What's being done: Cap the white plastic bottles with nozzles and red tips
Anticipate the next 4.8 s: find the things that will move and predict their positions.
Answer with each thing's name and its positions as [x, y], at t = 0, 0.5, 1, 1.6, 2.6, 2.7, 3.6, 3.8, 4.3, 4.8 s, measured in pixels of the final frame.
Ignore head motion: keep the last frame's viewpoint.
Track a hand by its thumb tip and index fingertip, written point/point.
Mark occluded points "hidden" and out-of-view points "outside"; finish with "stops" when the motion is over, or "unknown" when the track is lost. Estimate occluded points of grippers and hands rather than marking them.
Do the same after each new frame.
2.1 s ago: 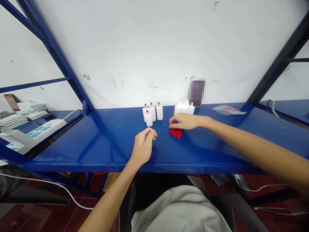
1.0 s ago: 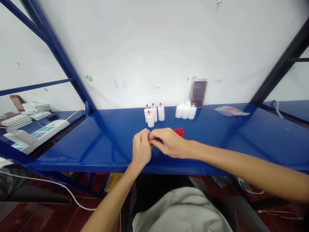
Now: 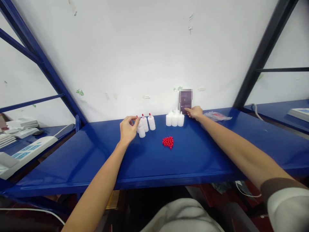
white bottle-shaped nozzle stack: [181, 120] [181, 120] [181, 120] [175, 125] [142, 148] [142, 148] [148, 153] [148, 155] [150, 151] [142, 158]
white plastic nozzle cap: hidden hidden hidden hidden hidden hidden hidden hidden [149, 150] [141, 157]
small red tip: hidden hidden hidden hidden hidden hidden hidden [143, 145] [151, 145] [150, 136]
left hand: [140, 118]/[139, 119] [136, 119]/[136, 120] [148, 143]/[153, 143] [136, 137]/[131, 150] [130, 139]/[137, 143] [133, 138]/[138, 137] [149, 147]/[149, 151] [152, 149]/[152, 153] [156, 150]/[157, 152] [150, 153]/[149, 163]
right hand: [184, 109]/[188, 113] [186, 109]/[188, 114] [182, 113]/[182, 111] [176, 122]/[176, 121] [174, 139]/[171, 138] [173, 139]/[172, 139] [146, 144]/[145, 145] [147, 146]/[148, 147] [155, 146]/[154, 147] [149, 160]/[149, 161]

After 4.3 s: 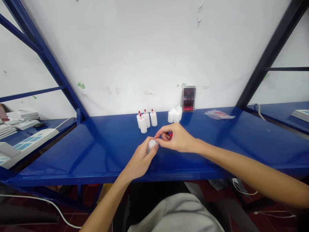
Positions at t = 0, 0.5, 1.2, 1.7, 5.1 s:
white bottle-shaped nozzle stack: [152, 146] [144, 152] [144, 148] [146, 149] [149, 150]
white plastic nozzle cap: [153, 144] [144, 151] [152, 129] stops
small red tip: [155, 139] [153, 131] [152, 125] stops
left hand: [158, 145]/[159, 147] [153, 147]/[151, 157] [144, 142]/[149, 143] [146, 143]/[151, 147] [151, 140]/[153, 150]
right hand: [157, 141]/[156, 142] [152, 155]/[151, 156] [152, 125]/[154, 126] [175, 135]/[173, 135] [213, 141]/[203, 138]

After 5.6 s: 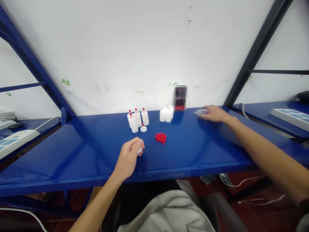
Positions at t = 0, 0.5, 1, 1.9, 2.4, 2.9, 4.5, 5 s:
clear plastic bag of red tips: [203, 113] [198, 112] [196, 111] [196, 114] [198, 113] stops
right hand: [199, 116]/[201, 110] [203, 112]/[199, 113] [198, 117]/[189, 113] [195, 115]/[193, 116] unknown

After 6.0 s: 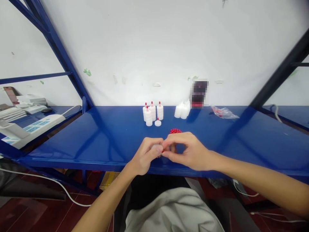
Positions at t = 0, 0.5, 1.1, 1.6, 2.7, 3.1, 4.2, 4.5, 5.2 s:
white bottle-shaped nozzle stack: [158, 152] [152, 150] [151, 143] [153, 144] [152, 146] [152, 147] [155, 144] stops
white plastic nozzle cap: [156, 150] [153, 149] [158, 116] [157, 122] stops
white plastic nozzle cap: hidden hidden hidden hidden [153, 144] [152, 144] [158, 119] stops
small red tip: [163, 150] [160, 126] [158, 111] [157, 116] [157, 116] [157, 116] hidden hidden hidden
small red tip: hidden hidden hidden hidden [154, 136] [155, 129] [158, 113] stops
left hand: [164, 145]/[162, 157] [163, 147]/[161, 158] [150, 128]/[156, 140] [153, 129]/[158, 144] [154, 134]/[156, 150] [154, 135]/[155, 149] [156, 137]/[159, 145] [156, 134]/[159, 144] [157, 131]/[158, 148]
right hand: [164, 153]/[162, 152] [160, 155]/[156, 155] [161, 113]/[161, 113] [177, 122]/[174, 122] [156, 140]/[155, 140] [156, 143]/[153, 141] [180, 131]/[178, 129] [178, 129]/[179, 130] [174, 127]/[173, 128]

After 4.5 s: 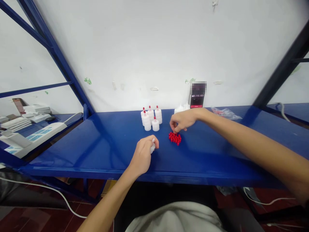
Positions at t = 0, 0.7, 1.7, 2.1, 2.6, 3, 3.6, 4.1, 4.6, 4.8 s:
white bottle-shaped nozzle stack: [153, 147] [153, 149] [149, 149] [152, 148] [155, 144] [154, 146] hidden hidden hidden [143, 141]
white plastic nozzle cap: [153, 145] [153, 147] [150, 145] [155, 118] stops
small red tip: hidden [168, 131] [159, 116] [155, 111] [155, 114] stops
small red tip: hidden hidden hidden hidden hidden hidden [164, 130] [158, 139] [156, 119] [155, 112]
left hand: [153, 139]/[156, 150] [154, 137]/[156, 155] [148, 136]/[153, 143] [151, 140]/[156, 147] [157, 135]/[160, 144] [154, 134]/[158, 149] [155, 135]/[156, 152] [157, 139]/[155, 152] [152, 142]/[152, 153] [142, 131]/[140, 147]
right hand: [177, 133]/[178, 134] [172, 131]/[172, 133] [152, 142]/[151, 142] [157, 113]/[157, 114] [174, 127]/[172, 127] [178, 133]/[177, 134] [167, 132]/[168, 134] [163, 142]/[163, 144] [162, 141]/[160, 143] [174, 128]/[172, 127]

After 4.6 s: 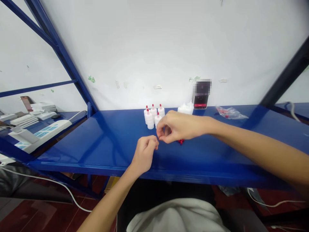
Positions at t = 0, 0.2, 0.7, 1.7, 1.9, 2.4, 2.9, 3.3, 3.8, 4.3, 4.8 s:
white bottle-shaped nozzle stack: hidden [146, 139] [157, 99] hidden hidden hidden hidden hidden hidden hidden hidden
small red tip: [160, 118] [159, 110] [157, 94] hidden hidden hidden hidden hidden hidden hidden hidden
white bottle-shaped nozzle stack: hidden hidden [186, 113] [186, 113] [186, 113] [186, 113] [187, 115] [181, 117] [171, 120] [165, 127] [159, 137]
small red tip: hidden hidden hidden hidden hidden hidden hidden [182, 108] [172, 112] [164, 119] [158, 128]
left hand: [156, 140]/[155, 151] [146, 129]/[144, 145] [162, 95]/[160, 96] [164, 111]/[162, 116] [178, 132]/[173, 138] [173, 129]/[168, 138] [174, 129]/[170, 138] [173, 131]/[166, 141] [168, 125]/[167, 129] [168, 128]/[165, 124] [161, 138]/[164, 132]
right hand: [165, 140]/[164, 141] [177, 126]/[176, 126] [203, 104]/[200, 102] [197, 109]/[194, 110] [195, 103]/[193, 102] [190, 104]/[188, 105] [189, 108]/[187, 107] [183, 112]/[180, 111] [178, 115]/[169, 111] [186, 111]/[178, 108] [211, 141]/[210, 135]

